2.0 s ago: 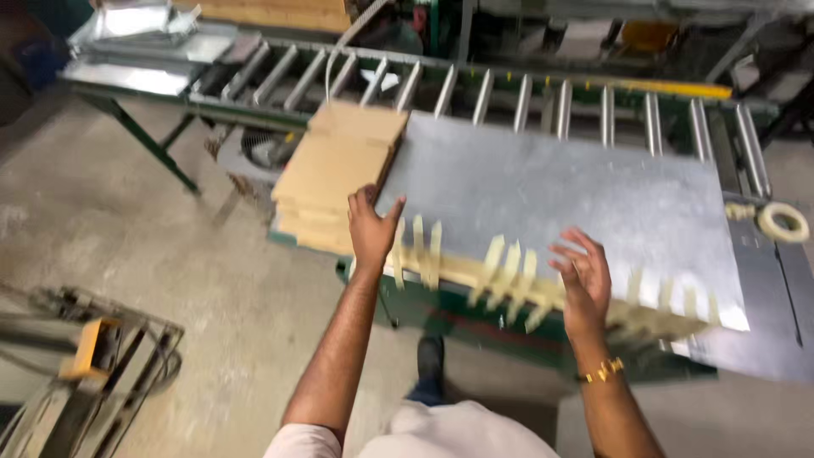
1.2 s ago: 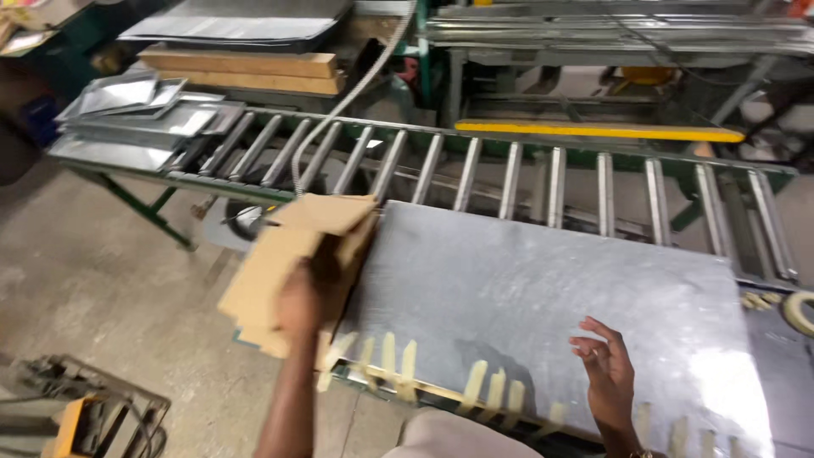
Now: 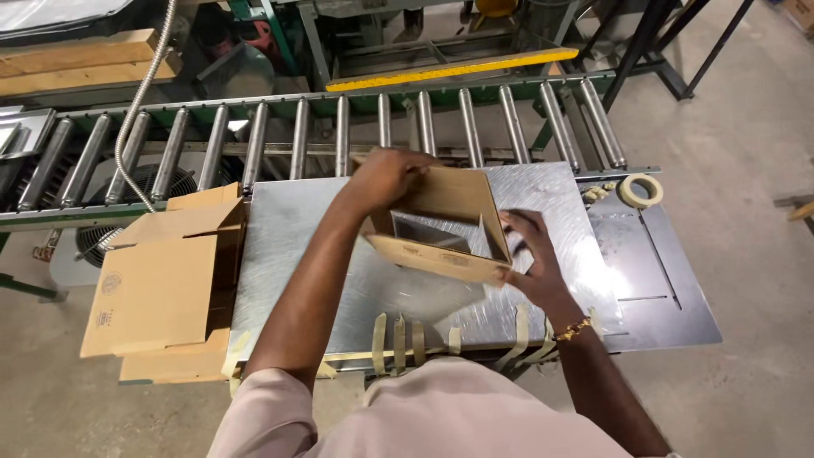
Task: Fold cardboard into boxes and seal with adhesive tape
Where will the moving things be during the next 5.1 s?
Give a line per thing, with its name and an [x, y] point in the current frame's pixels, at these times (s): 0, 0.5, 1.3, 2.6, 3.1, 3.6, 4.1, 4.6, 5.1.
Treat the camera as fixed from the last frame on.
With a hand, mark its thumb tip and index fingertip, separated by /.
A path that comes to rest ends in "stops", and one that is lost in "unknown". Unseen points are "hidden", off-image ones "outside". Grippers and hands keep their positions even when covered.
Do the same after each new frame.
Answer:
brown cardboard box with printed logo: [439, 226] [437, 211] [450, 210] [452, 221] [461, 219] [454, 214] [453, 213] [450, 217] [456, 221]
strip of masking tape: [454, 340] [454, 340] [454, 340] [446, 347] [457, 310] [461, 209] [454, 216] [452, 218] [440, 212]
left hand: [412, 172]/[425, 168] [371, 207]/[366, 163] [409, 218]/[366, 182] [448, 355]/[446, 353] [429, 310]/[450, 310] [490, 202]/[487, 204] [489, 203]/[485, 207] [491, 204]/[484, 208] [472, 196]/[459, 204]
right hand: [487, 274]/[497, 214] [471, 266]/[499, 201] [495, 218]/[528, 191] [484, 210]/[493, 199] [488, 212]/[498, 201] [531, 200]/[500, 202] [515, 195]/[513, 210] [518, 223]/[527, 211] [483, 226]/[500, 187]

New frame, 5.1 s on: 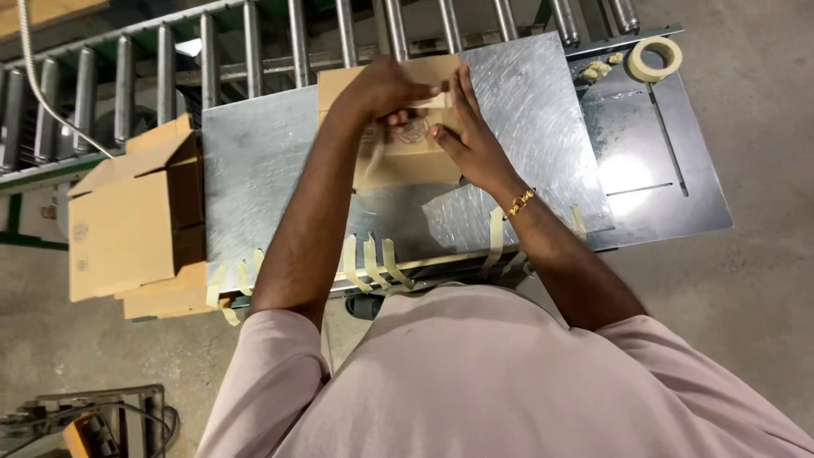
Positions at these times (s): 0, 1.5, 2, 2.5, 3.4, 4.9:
brown cardboard box with printed logo: [392, 123] [385, 119] [400, 121] [447, 113] [517, 92] [434, 91]
brown cardboard box with printed logo: [131, 216] [131, 216] [131, 216] [131, 216] [131, 216] [310, 242]
strip of masking tape: [397, 117] [381, 109] [398, 112] hidden hidden hidden
left hand: [426, 91]/[413, 104] [327, 113]/[311, 108] [340, 120]/[331, 130] [345, 163]/[354, 121] [451, 141]/[429, 115] [233, 240]/[237, 233]
right hand: [434, 126]/[450, 73] [433, 130]/[448, 78] [443, 144]/[463, 92] [565, 117]/[556, 116] [598, 126]/[590, 115] [411, 270]/[360, 133]

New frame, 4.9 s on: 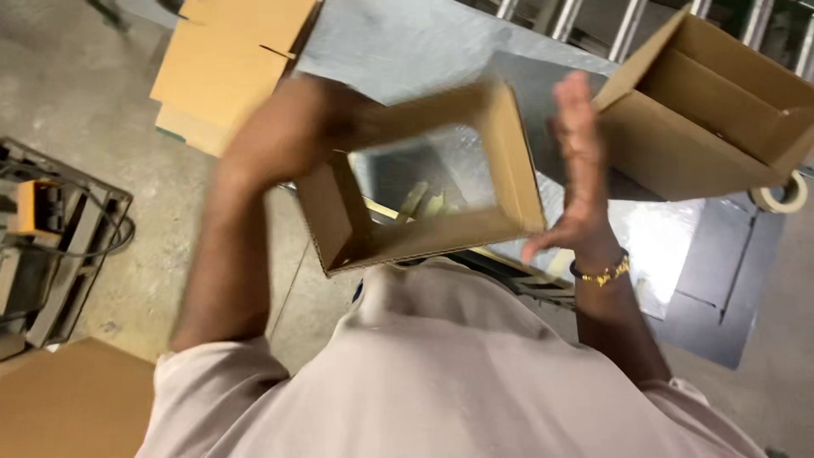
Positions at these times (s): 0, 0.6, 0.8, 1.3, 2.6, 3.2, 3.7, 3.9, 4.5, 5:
brown cardboard box with printed logo: [420, 176] [516, 139] [522, 129] [522, 127] [518, 133] [493, 135] [505, 126] [507, 129] [502, 122] [504, 121]
strip of masking tape: [412, 201] [412, 201] [412, 201] [412, 201] [412, 201] [409, 202] [485, 255] [550, 113] [518, 132] [518, 134]
left hand: [346, 127]/[350, 122] [525, 44]/[523, 39] [418, 23]/outside [437, 58]/[442, 25] [494, 110]/[490, 99] [393, 217]/[390, 220] [450, 209]/[452, 207] [587, 111]/[575, 110] [572, 124]/[571, 122] [571, 130]/[566, 122]
right hand: [519, 268]/[575, 109] [557, 222]/[593, 120] [564, 210]/[559, 134] [586, 191]/[572, 153] [552, 170]/[580, 125] [552, 141]/[563, 113] [545, 150]/[564, 120] [543, 160]/[578, 126] [627, 139]/[619, 136] [597, 153]/[616, 136]

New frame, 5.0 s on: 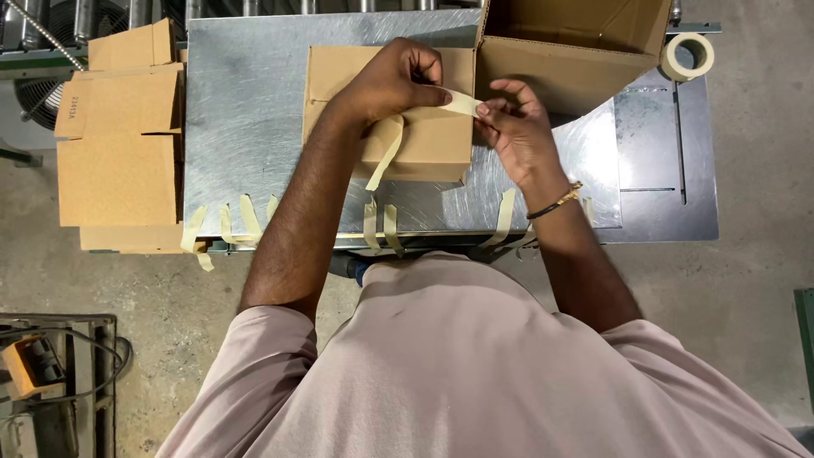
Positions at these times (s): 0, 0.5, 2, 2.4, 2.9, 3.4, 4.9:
brown cardboard box with printed logo: [388, 114] [388, 113] [386, 113] [389, 111] [398, 110] [398, 107] [372, 103]
strip of masking tape: [404, 121] [405, 120] [373, 99] [381, 103] [389, 100] [376, 97] hidden
left hand: [445, 99]/[437, 94] [442, 98]/[438, 93] [289, 91]/[286, 90] [305, 98]/[296, 102] [280, 95]/[281, 112] [479, 166]/[429, 78] [279, 117]/[275, 114]
right hand: [483, 108]/[494, 85] [478, 115]/[494, 113] [425, 132]/[450, 68] [425, 130]/[449, 66] [442, 132]/[484, 75] [459, 125]/[486, 91] [467, 71]/[469, 77]

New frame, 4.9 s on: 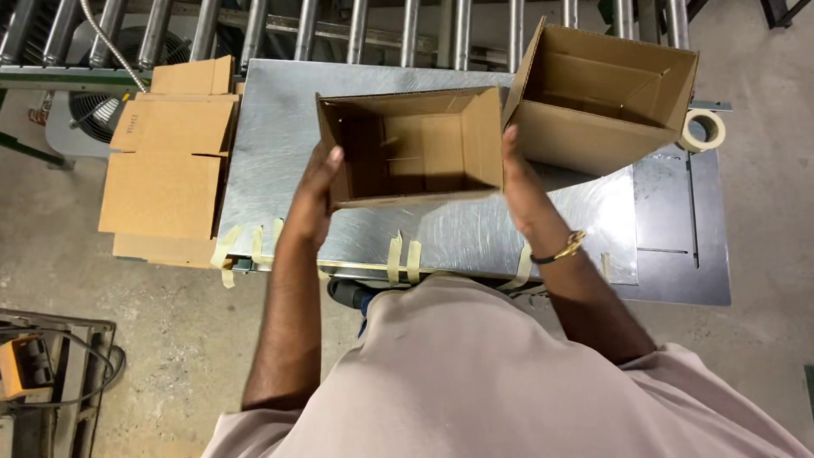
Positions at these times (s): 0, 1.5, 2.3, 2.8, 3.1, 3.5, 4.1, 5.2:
brown cardboard box with printed logo: [412, 146] [459, 91] stops
small orange-brown cardboard box: [168, 165] [178, 170] [179, 182] [81, 162] [353, 111] [315, 210] [499, 158] [480, 162]
left hand: [333, 152]/[323, 148] [224, 193]/[212, 192] [223, 214]/[193, 204] [82, 210]/[69, 200] [283, 205]/[310, 181] [256, 256]/[284, 240] [428, 185]/[392, 116] [409, 153]/[405, 109]
right hand: [511, 130]/[505, 133] [416, 203]/[419, 172] [405, 209]/[401, 183] [431, 202]/[429, 171] [475, 225]/[522, 127] [514, 253]/[554, 152] [567, 185]/[596, 148] [543, 242]/[548, 168]

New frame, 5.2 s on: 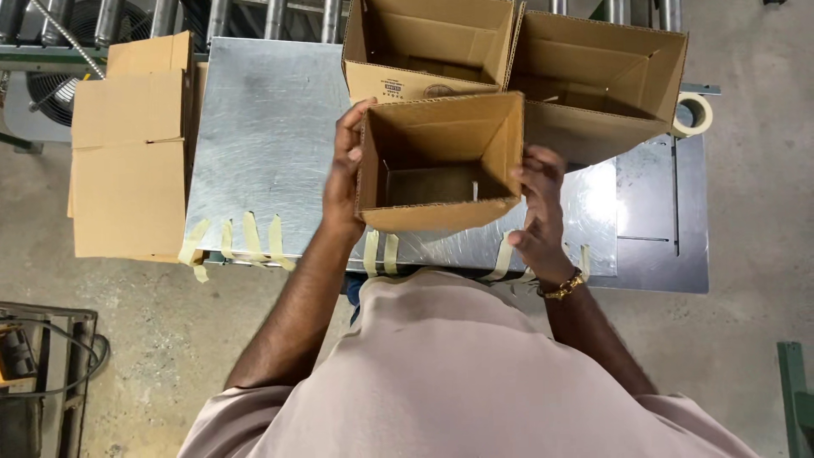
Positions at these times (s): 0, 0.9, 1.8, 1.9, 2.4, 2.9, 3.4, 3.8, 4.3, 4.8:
small orange-brown cardboard box: [440, 159] [440, 191] [447, 177] [445, 178] [442, 180] [448, 178] [449, 186] [446, 186] [444, 184] [437, 188]
strip of masking tape: [276, 239] [276, 239] [276, 239] [276, 244] [276, 244] [480, 245] [470, 181] [462, 178] [460, 184] [429, 203]
left hand: [365, 150]/[364, 100] [414, 167]/[368, 86] [291, 232]/[289, 232] [276, 259]/[273, 263] [272, 263]/[276, 270] [439, 234]/[435, 232] [478, 174]/[473, 171] [474, 173]/[469, 171] [477, 178]/[473, 175] [471, 167]/[468, 166]
right hand: [503, 244]/[511, 165] [458, 267]/[435, 190] [483, 187]/[492, 162] [481, 189]/[490, 162] [479, 188]/[489, 165] [487, 191]/[498, 166] [574, 180]/[520, 169] [516, 175]/[525, 174] [505, 195]/[523, 184] [461, 210]/[481, 148]

